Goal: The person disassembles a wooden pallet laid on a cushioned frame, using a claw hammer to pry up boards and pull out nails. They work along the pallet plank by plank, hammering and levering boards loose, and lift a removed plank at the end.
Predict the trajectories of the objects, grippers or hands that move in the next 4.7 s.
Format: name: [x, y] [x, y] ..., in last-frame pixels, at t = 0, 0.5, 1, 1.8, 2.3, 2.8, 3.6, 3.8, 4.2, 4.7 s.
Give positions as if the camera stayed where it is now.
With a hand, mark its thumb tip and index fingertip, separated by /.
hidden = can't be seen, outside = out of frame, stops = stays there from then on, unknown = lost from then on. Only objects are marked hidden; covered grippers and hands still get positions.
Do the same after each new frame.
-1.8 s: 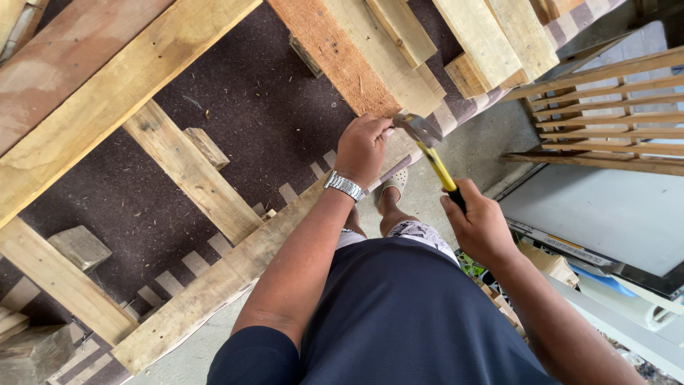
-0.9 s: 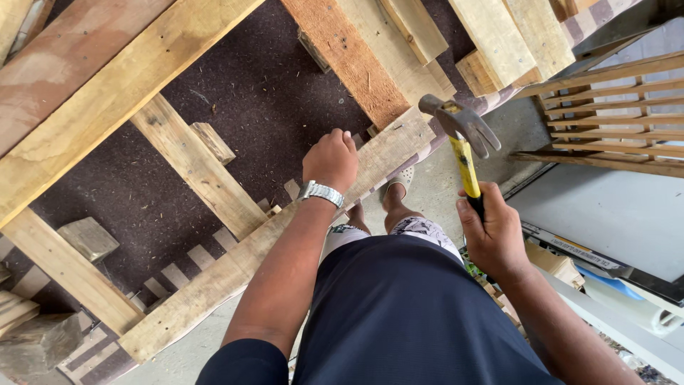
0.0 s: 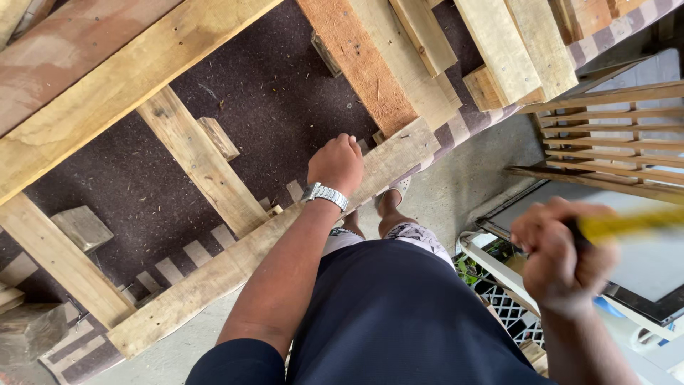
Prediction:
yellow-handled claw hammer: [633, 222] [646, 271] [464, 183] [567, 237] [438, 168] [445, 161] [283, 258] [186, 294] [154, 306] [157, 300]
long pale plank with nail holes: [273, 237] [271, 238] [270, 239] [271, 239] [267, 240] [277, 240] [277, 240] [266, 250] [251, 261] [236, 270]
left hand: [352, 139]/[348, 150] [352, 139]/[348, 149] [352, 138]/[347, 149] [350, 137]/[346, 148] [349, 135]/[345, 145] [352, 158]/[343, 160] [125, 359]/[115, 354] [125, 335]/[119, 319] [133, 335]/[119, 320] [131, 343]/[128, 318]
right hand: [532, 222]/[522, 222] [520, 214]/[505, 221] [463, 214]/[466, 221] [499, 223]/[496, 220] [448, 206]/[460, 212] [443, 192]/[448, 192] [316, 280]/[321, 268] [223, 309]/[222, 297] [189, 313]/[177, 303] [190, 317]/[176, 304]

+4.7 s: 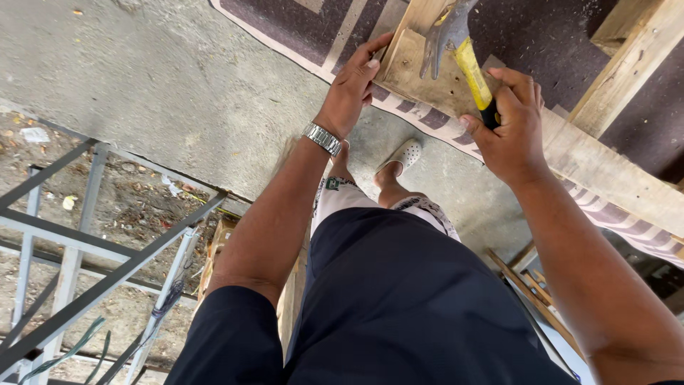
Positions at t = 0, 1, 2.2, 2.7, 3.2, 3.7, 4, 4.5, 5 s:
yellow-handled claw hammer: [470, 71] [472, 72] [465, 65] [531, 54] [465, 145] [391, 191] [374, 190] [375, 160] [376, 130]
long pale plank with nail holes: [566, 148] [565, 145] [567, 151] [564, 144] [450, 101] stops
steel nail: hidden hidden hidden hidden hidden [435, 22] [422, 40] [433, 72] [426, 76]
left hand: [378, 63]/[389, 36] [378, 51]/[403, 42] [397, 75]/[393, 42] [356, 54]/[362, 57] [396, 18]/[394, 18] [430, 33]/[433, 44] [427, 68]/[432, 67] [430, 76]/[437, 76] [422, 76]/[431, 76]
right hand: [463, 122]/[483, 99] [457, 126]/[483, 90] [451, 118]/[480, 95] [499, 107]/[515, 106] [426, 166]/[432, 174] [354, 203]/[356, 211] [332, 200]/[344, 196] [327, 160]/[346, 161] [324, 135]/[342, 150]

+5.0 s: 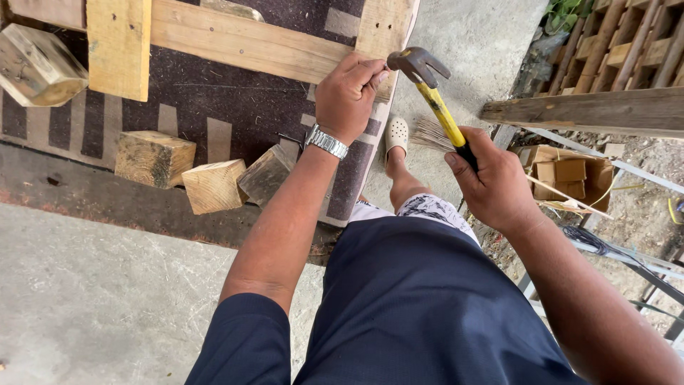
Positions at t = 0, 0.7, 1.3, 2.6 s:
yellow-handled claw hammer: [439, 109] [487, 88] [438, 113] [455, 133]
right hand: [450, 157]/[459, 136] [470, 144]/[477, 137] [444, 154]/[454, 145] [458, 170]/[464, 163]

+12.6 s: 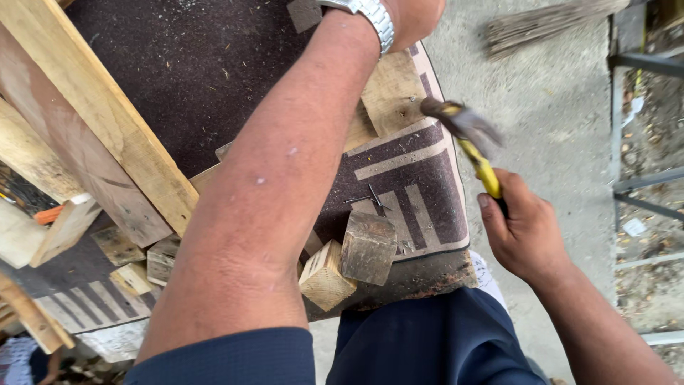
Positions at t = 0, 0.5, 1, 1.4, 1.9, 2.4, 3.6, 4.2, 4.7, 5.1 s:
yellow-handled claw hammer: [478, 160] [644, 183] outside outside [488, 138] outside [463, 140] [476, 117] [605, 166] [651, 140]
long pale plank with nail holes: hidden outside outside outside outside outside outside outside [367, 25] [367, 25]
right hand: [488, 201]/[491, 177] [558, 220]/[570, 203] [543, 240]/[552, 217] [552, 246]/[564, 238] [519, 192]/[532, 193] [595, 201]/[592, 199] [488, 183]/[502, 185] [490, 167]/[506, 163] [614, 187]/[623, 184] [664, 164]/[678, 163]

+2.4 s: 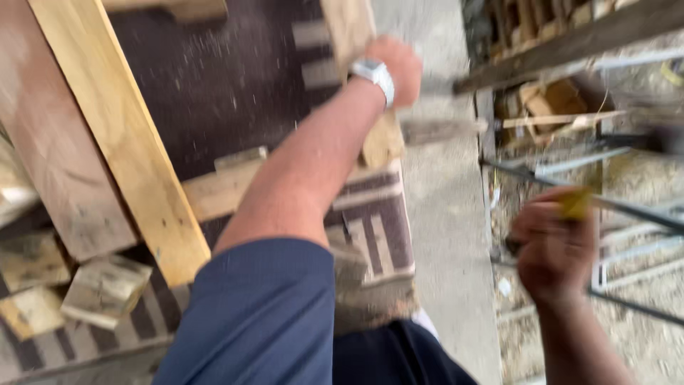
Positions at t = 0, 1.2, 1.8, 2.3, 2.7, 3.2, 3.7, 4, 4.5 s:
yellow-handled claw hammer: [582, 192] [429, 173] [430, 164] [493, 223] [515, 207] [496, 187] [500, 169] [494, 151] [466, 122]
long pale plank with nail holes: [348, 27] [346, 17] [345, 23] [372, 88] stops
left hand: [400, 76]/[398, 77] [409, 72]/[404, 74] [408, 71]/[403, 70] [350, 84]/[354, 73] [416, 245]/[411, 233] [409, 226]/[404, 220] [385, 159]/[388, 150] [387, 125]/[385, 120] [388, 122]/[388, 117]
right hand: [514, 207]/[511, 207] [446, 203]/[453, 206] [440, 199]/[448, 199] [500, 237]/[504, 237] [524, 223]/[531, 224] [511, 204]/[516, 201] [514, 193]/[516, 194] [513, 176]/[510, 171] [503, 152]/[493, 131]

